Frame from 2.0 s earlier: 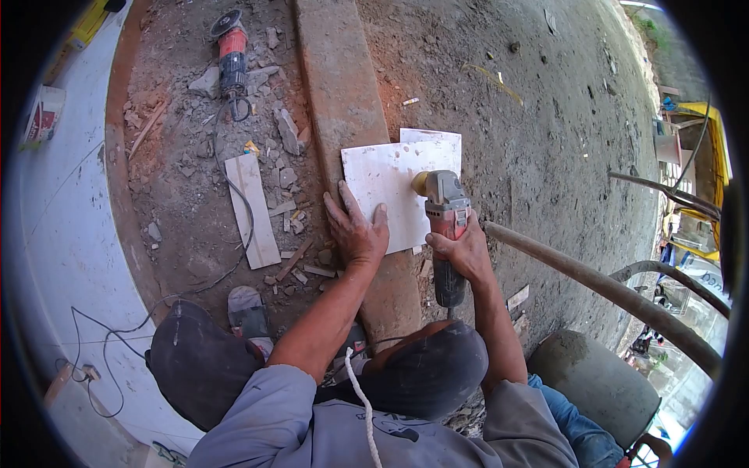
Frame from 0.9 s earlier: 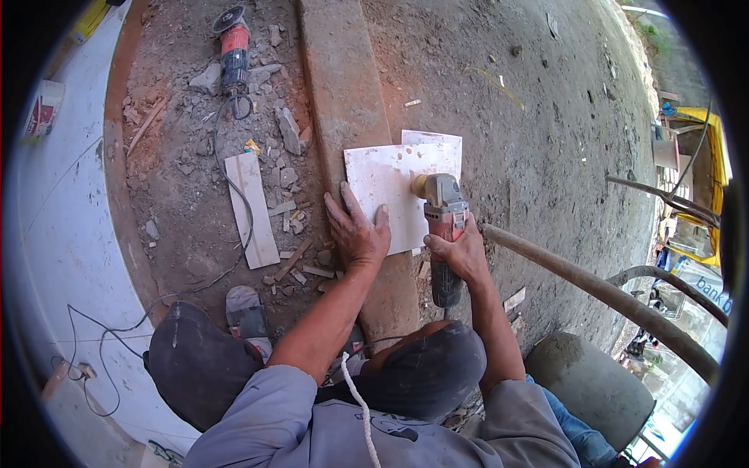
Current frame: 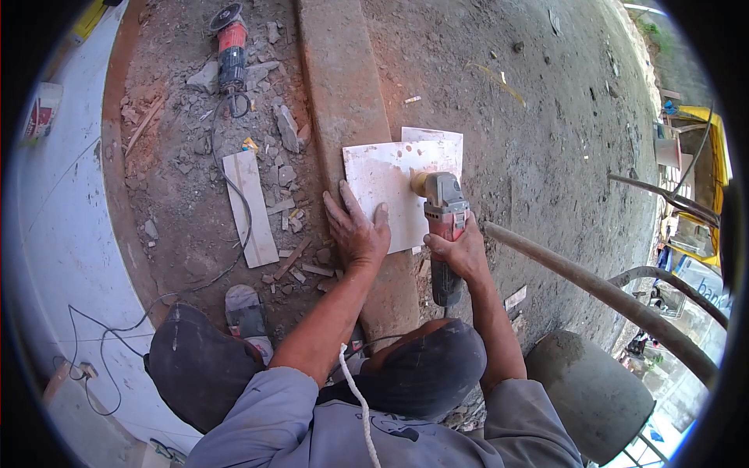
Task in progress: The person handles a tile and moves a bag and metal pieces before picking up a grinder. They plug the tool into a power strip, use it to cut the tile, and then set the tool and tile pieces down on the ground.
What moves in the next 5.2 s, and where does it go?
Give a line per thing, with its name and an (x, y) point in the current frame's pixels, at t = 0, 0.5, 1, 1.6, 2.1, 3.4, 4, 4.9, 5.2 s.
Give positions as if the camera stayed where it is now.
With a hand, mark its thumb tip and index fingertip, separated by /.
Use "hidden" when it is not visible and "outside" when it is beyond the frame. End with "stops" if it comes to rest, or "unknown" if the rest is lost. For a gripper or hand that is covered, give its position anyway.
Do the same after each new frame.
red angle grinder with yellow cone bit: (446, 223) (447, 223) (447, 218) (448, 219) (449, 218) (457, 230) (534, 287) (475, 257) (474, 265)
large white tile: (393, 194) (394, 194) (395, 189) (396, 189) (395, 188) (381, 185) (395, 210) stops
left hand: (383, 207)/(340, 183) (383, 209)/(341, 184) (383, 205)/(342, 180) (383, 205)/(342, 180) (383, 204)/(341, 180) (382, 202)/(340, 179) (360, 213)/(327, 193) (462, 311)/(456, 298) (457, 311)/(452, 301)
right hand: (431, 237)/(454, 214) (432, 240)/(455, 216) (433, 235)/(454, 213) (434, 234)/(455, 211) (433, 234)/(454, 210) (443, 241)/(465, 222) (534, 288)/(542, 261) (518, 249)/(491, 227) (511, 262)/(478, 234)

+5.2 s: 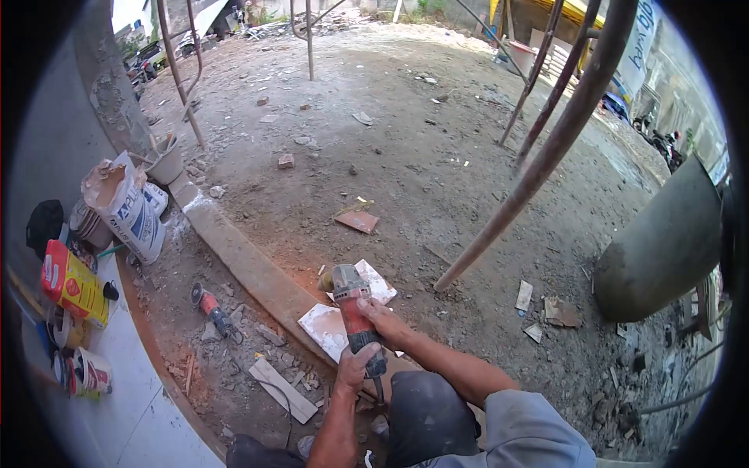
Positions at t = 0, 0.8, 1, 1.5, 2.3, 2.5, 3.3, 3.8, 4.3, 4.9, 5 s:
red angle grinder with yellow cone bit: (357, 318) (341, 307) (320, 312) (277, 346) (269, 380) (271, 383) (235, 409) (178, 412) (184, 361) (187, 322) (188, 321)
large white tile: (325, 329) (325, 329) (325, 329) (325, 329) (325, 329) (325, 329) (324, 338) (323, 339) (337, 315) (364, 277) (371, 281)
white broken tile piece: (401, 335) (401, 335) (401, 335) (401, 335) (387, 309) (357, 323) (349, 323) (345, 323) (361, 303) (396, 276) (397, 277)
left hand: (376, 346)/(376, 345) (353, 331)/(358, 329) (337, 334)/(341, 335) (296, 365)/(298, 366) (293, 398)/(293, 401) (294, 401)/(293, 403) (260, 423)/(266, 425) (204, 433)/(210, 430) (200, 382)/(210, 382) (201, 341)/(211, 344) (202, 340)/(210, 344)
right hand: (360, 300)/(353, 304) (338, 318)/(360, 308) (392, 273)/(403, 277) (427, 338)/(430, 345) (394, 316)/(391, 314) (367, 320)/(364, 315) (356, 325)/(350, 316) (350, 325)/(349, 319) (366, 305)/(368, 298) (407, 268)/(409, 258) (409, 274)/(411, 266)

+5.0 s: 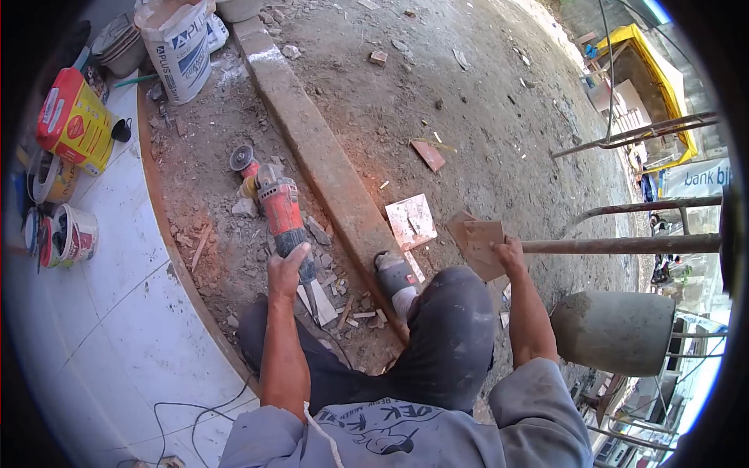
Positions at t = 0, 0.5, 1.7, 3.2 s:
red angle grinder with yellow cone bit: (283, 216) (276, 212) (330, 210) (322, 244)
large white tile: (465, 240) (398, 194) (364, 186) (364, 186)
square white stained tile: (411, 222) (411, 222) (411, 222) (416, 197)
white broken tile piece: (485, 248) (421, 189) (387, 160) (387, 160)
reddish-brown broken tile piece: (428, 154) (428, 154) (423, 152) (363, 162)
left hand: (303, 247)/(304, 249) (295, 237)/(295, 241) (356, 231)/(345, 235) (348, 267)/(345, 271)
right hand: (490, 248)/(491, 242) (425, 188)/(424, 187) (422, 166)/(436, 155) (432, 187)/(430, 192)

